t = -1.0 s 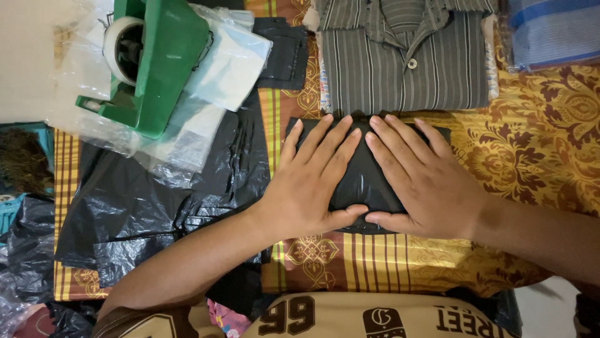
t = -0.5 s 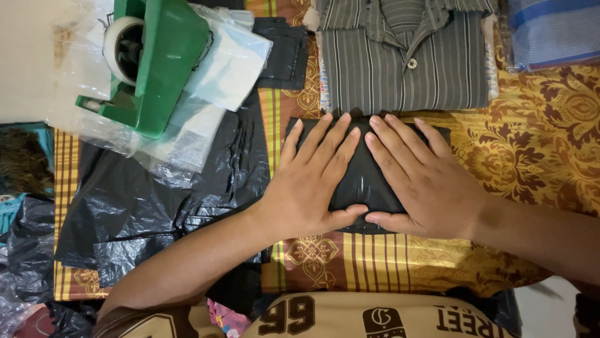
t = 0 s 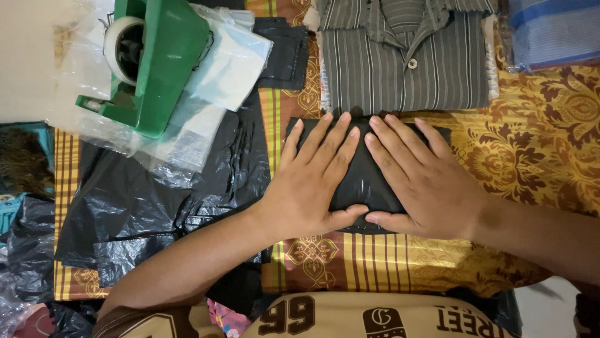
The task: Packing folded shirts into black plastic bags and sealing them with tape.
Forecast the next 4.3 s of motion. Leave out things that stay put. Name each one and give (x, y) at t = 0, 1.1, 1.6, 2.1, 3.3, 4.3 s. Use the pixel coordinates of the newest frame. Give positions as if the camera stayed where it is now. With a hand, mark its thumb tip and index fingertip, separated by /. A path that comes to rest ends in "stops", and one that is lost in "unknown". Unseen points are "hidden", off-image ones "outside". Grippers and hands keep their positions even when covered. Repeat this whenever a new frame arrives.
black plastic-wrapped package: (367, 175) (367, 175) (367, 175) (367, 175) (369, 172) (356, 142)
left hand: (363, 207)/(354, 132) (364, 207)/(356, 132) (364, 207)/(355, 133) (364, 207)/(357, 133) (366, 220)/(365, 212) (340, 186)/(338, 143)
right hand: (368, 215)/(374, 137) (369, 213)/(373, 137) (369, 213)/(374, 137) (369, 213)/(374, 138) (402, 183)/(373, 128) (407, 152)/(409, 118)

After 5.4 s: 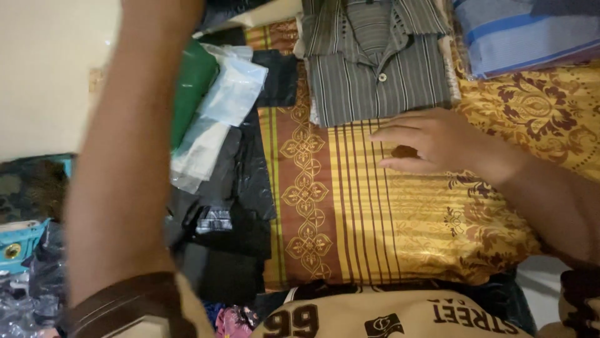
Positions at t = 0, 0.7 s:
black plastic-wrapped package: (225, 11) (269, 41)
left hand: (241, 28)/(241, 4) (265, 76)/(267, 58)

